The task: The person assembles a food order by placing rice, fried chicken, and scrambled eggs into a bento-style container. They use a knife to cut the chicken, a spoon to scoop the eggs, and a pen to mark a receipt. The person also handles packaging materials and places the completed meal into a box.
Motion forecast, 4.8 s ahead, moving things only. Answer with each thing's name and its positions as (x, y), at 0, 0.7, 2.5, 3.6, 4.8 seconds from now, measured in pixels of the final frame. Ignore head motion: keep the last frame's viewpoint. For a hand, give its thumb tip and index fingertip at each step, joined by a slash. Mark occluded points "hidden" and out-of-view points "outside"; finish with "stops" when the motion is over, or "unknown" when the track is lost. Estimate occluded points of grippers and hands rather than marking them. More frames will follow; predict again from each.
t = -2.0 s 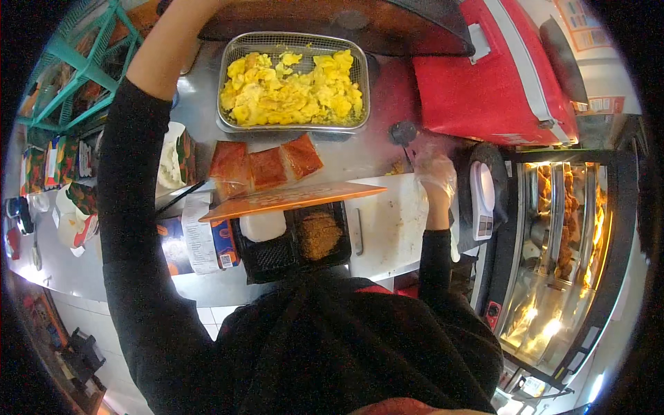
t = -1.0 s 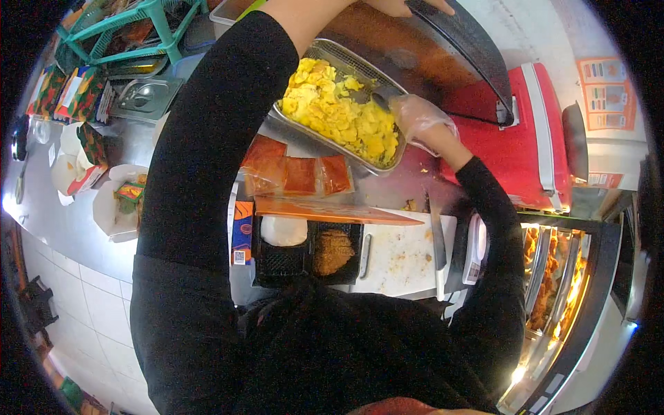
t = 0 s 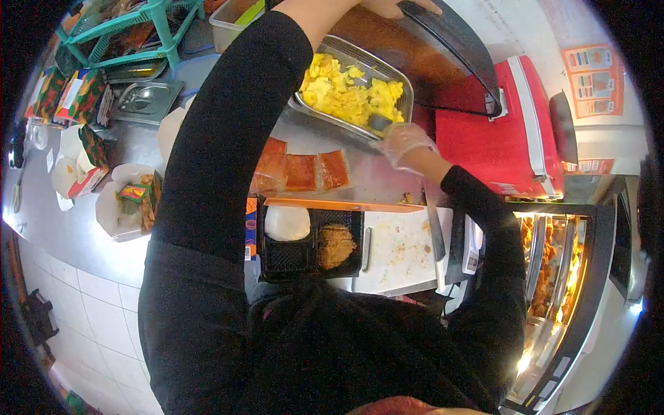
black mesh food cover: (431, 57) (429, 60) (450, 102) (347, 93) (347, 93)
metal tray of scrambled eggs: (351, 91) (355, 95) (364, 99) stops
small dark scoop: (381, 123) (382, 132) (354, 245) hidden hidden
left hand: (392, 12)/(435, 9) (390, 11)/(433, 9) (361, 32)/(412, 29) (131, 322)/(134, 312) unknown
right hand: (378, 149)/(394, 140) (391, 153)/(402, 149) (366, 278)/(367, 268) (423, 203)/(414, 198) (137, 214)/(135, 207)

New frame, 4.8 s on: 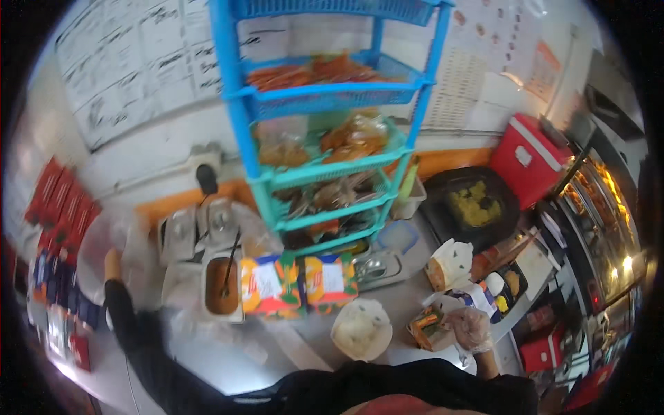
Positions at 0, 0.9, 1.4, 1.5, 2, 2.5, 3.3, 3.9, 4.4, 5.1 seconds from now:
small clear bag of green sauce: hidden (341, 338) (377, 351) (380, 344) (384, 336) (381, 334) (515, 283) (495, 276) stops
white perforated tray with plastic bags: (183, 285) (183, 285) (189, 278) (191, 279) (193, 268) hidden hidden hidden hidden hidden
green and orange sauce sachet: hidden hidden hidden hidden hidden hidden hidden (508, 317) (520, 314) (512, 273)
left hand: (121, 233)/(119, 230) (315, 377)/(310, 368) (185, 304)/(180, 284) (181, 305)/(179, 286) (200, 274)/(186, 277) (183, 274)/(180, 271) (125, 257)/(121, 252) (496, 331)/(503, 309) (515, 331)/(510, 314) (476, 335)/(472, 334)
right hand: (457, 319)/(451, 318) (347, 345)/(327, 325) (369, 363)/(354, 348) (370, 353)/(360, 336) (374, 332)/(370, 321) (382, 334)/(377, 319) (527, 283)/(527, 282) (522, 310)/(507, 306) (517, 305)/(511, 303) (525, 280)/(527, 274)

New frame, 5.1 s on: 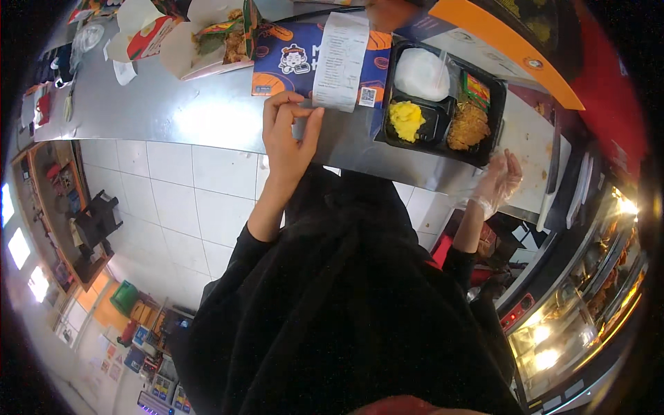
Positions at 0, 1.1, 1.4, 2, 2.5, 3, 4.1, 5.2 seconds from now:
black pen: (322, 13) hidden hidden (350, 11) (415, 56) (391, 115) (395, 100) (397, 106)
left hand: (319, 113)/(309, 105) (341, 90)/(319, 58) (340, 99)/(302, 62) (342, 105)/(313, 73) (346, 110)/(325, 79) (348, 114)/(335, 83) (349, 113)/(325, 84) (351, 112)/(326, 87)
right hand: (500, 156)/(511, 156) (415, 111)/(422, 85) (358, 23)/(359, 6) (384, 23)/(383, 5) (417, 82)/(432, 56) (404, 161)/(420, 147) (409, 118)/(428, 108) (409, 123)/(432, 114)

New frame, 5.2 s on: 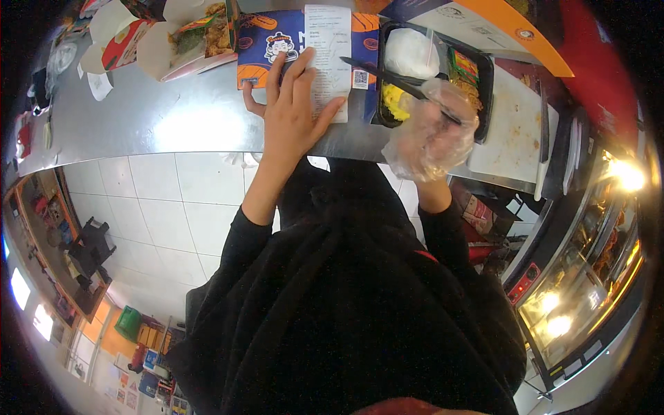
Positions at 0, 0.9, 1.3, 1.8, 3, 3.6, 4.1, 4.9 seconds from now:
black pen: (394, 85) (379, 61) (387, 66) (391, 69) (412, 48) outside stops
left hand: (343, 98)/(314, 75) (339, 97)/(315, 75) (339, 95)/(315, 76) (340, 96)/(312, 72) (341, 93)/(305, 52) (342, 92)/(310, 52) (283, 72)/(252, 58) (273, 68)/(256, 60)
right hand: (410, 100)/(433, 90) (389, 78)/(404, 65) (397, 80)/(414, 71) (401, 88)/(421, 75) (408, 65)/(431, 53) (488, 131)/(498, 124) (479, 123)/(485, 114) (480, 120)/(485, 114)

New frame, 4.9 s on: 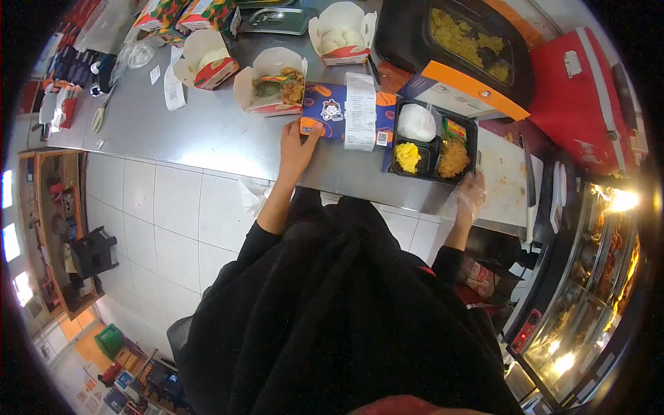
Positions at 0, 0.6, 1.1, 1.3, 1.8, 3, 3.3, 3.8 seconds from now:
colorful takeout carton with chicken: (273, 84) (273, 84) (274, 85) (266, 85) (237, 135) (235, 143) (239, 141) (229, 139)
left hand: (320, 126)/(305, 119) (320, 128)/(306, 120) (319, 116)/(251, 110) (291, 106)/(230, 102) (246, 177)/(244, 122) (254, 150)/(246, 124) (251, 148)/(244, 126) (226, 142)/(222, 144)
right hand: (471, 175)/(475, 170) (470, 173)/(475, 169) (472, 172)/(483, 171) (469, 160)/(485, 154) (260, 144)/(276, 106) (264, 167)/(254, 142) (268, 161)/(269, 149) (266, 158)/(272, 148)

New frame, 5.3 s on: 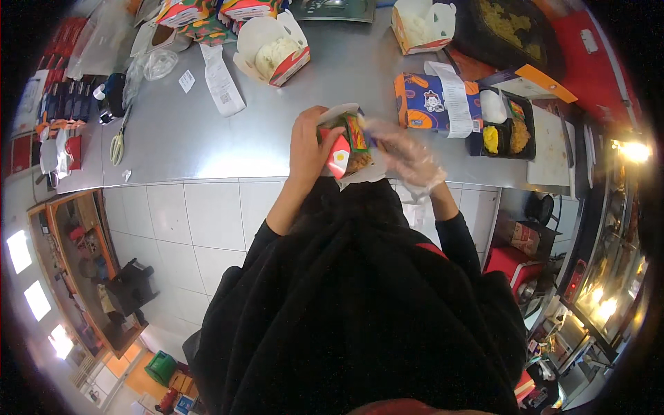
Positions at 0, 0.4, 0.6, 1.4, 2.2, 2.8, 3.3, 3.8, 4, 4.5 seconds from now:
long white paper receipt: (454, 99) (454, 99) (454, 99) (454, 99) (454, 99) (454, 99) (457, 96) (489, 87) (532, 62) (470, 99)
colorful takeout carton with chicken: (350, 145) (349, 147) (347, 146) (349, 147) (347, 144) (349, 145) (349, 138) (432, 108) (462, 106) (445, 100)
left hand: (341, 130)/(327, 109) (344, 146)/(346, 133) (341, 147)/(346, 138) (344, 142)/(343, 136) (344, 139)/(342, 133) (343, 139)/(345, 129) (351, 173)/(345, 118) (420, 139)/(431, 85) (452, 136)/(457, 91) (448, 81)/(437, 55)
right hand: (380, 170)/(374, 132) (362, 156)/(368, 152) (364, 152)/(372, 150) (357, 153)/(364, 150) (356, 134)/(362, 129) (362, 140)/(350, 130) (454, 111)/(474, 95) (492, 86)/(498, 76) (523, 87)/(526, 68) (457, 130)/(497, 97)

